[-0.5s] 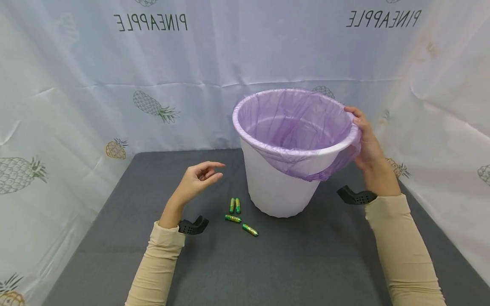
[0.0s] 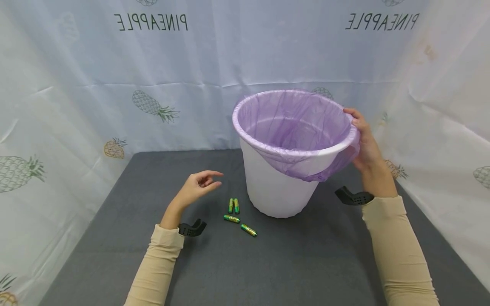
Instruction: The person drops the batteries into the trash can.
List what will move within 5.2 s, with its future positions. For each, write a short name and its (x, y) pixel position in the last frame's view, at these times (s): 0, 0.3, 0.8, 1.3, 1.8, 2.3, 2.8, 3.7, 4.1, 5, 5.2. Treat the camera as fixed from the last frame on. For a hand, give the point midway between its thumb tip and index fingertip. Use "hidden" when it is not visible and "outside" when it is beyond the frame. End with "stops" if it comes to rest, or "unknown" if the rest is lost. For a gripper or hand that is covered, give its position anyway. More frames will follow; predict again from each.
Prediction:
green and yellow battery: (230, 206) (230, 206) (230, 206) (230, 206) (231, 204) (227, 199) (227, 199) (225, 189) (224, 184) (222, 171) (222, 168)
left hand: (220, 181) (223, 187) (228, 198) (231, 205) (232, 206) (227, 203) (228, 202) (225, 192) (224, 188) (223, 174) (223, 171)

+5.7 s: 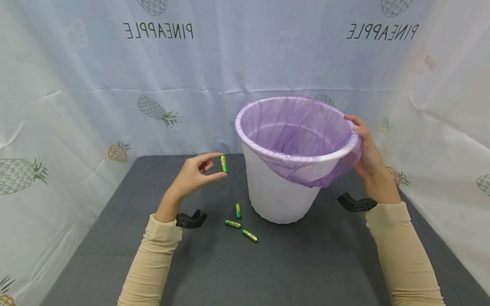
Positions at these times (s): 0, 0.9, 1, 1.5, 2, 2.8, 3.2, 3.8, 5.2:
green and yellow battery: (224, 164) (223, 149) (223, 147) (226, 140) (232, 134) (243, 125) hidden hidden hidden
left hand: (223, 167) (221, 152) (222, 151) (225, 144) (231, 137) (243, 128) (247, 126) (236, 127) (211, 165)
right hand: (351, 122) (352, 120) (352, 120) (352, 121) (351, 120) (351, 121) (351, 121) (352, 121) (360, 131)

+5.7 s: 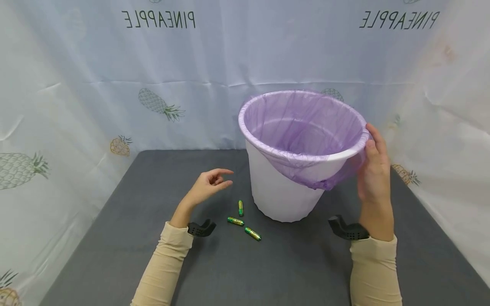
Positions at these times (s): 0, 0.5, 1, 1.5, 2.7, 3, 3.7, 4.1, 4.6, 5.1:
green and yellow battery: (240, 207) (240, 207) (240, 208) (240, 208) (231, 192) (231, 186) (229, 156) (229, 144) (230, 133) (237, 122)
left hand: (231, 180) (237, 200) (241, 209) (241, 211) (233, 193) (233, 188) (230, 158) (229, 147) (230, 134) (239, 122)

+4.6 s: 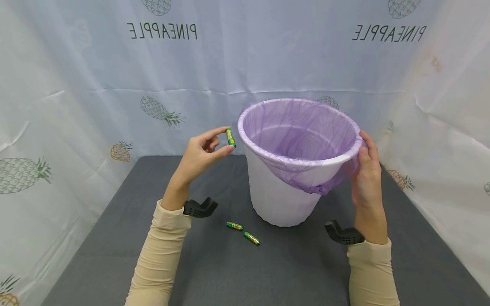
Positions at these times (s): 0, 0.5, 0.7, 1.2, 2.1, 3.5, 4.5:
green and yellow battery: (230, 138) (237, 127) (242, 125) (248, 128) hidden hidden hidden
left hand: (230, 139) (238, 128) (243, 126) (248, 127) (234, 137) (226, 193) (226, 212)

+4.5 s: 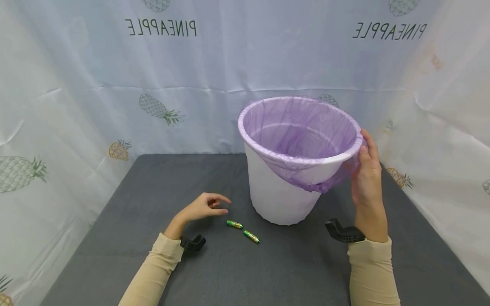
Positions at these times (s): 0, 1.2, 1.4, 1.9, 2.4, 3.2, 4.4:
green and yellow battery: (234, 224) (234, 224) (234, 223) (233, 224) (234, 220) (230, 196) (225, 155)
left hand: (227, 210) (227, 225) (227, 226) (227, 227) (226, 222) (221, 199) (215, 161)

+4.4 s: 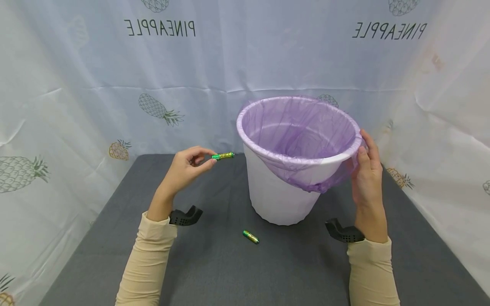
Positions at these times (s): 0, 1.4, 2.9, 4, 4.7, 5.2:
green and yellow battery: (223, 156) (243, 130) hidden hidden hidden hidden
left hand: (213, 162) (233, 135) (241, 135) (230, 173) (231, 184) (235, 192)

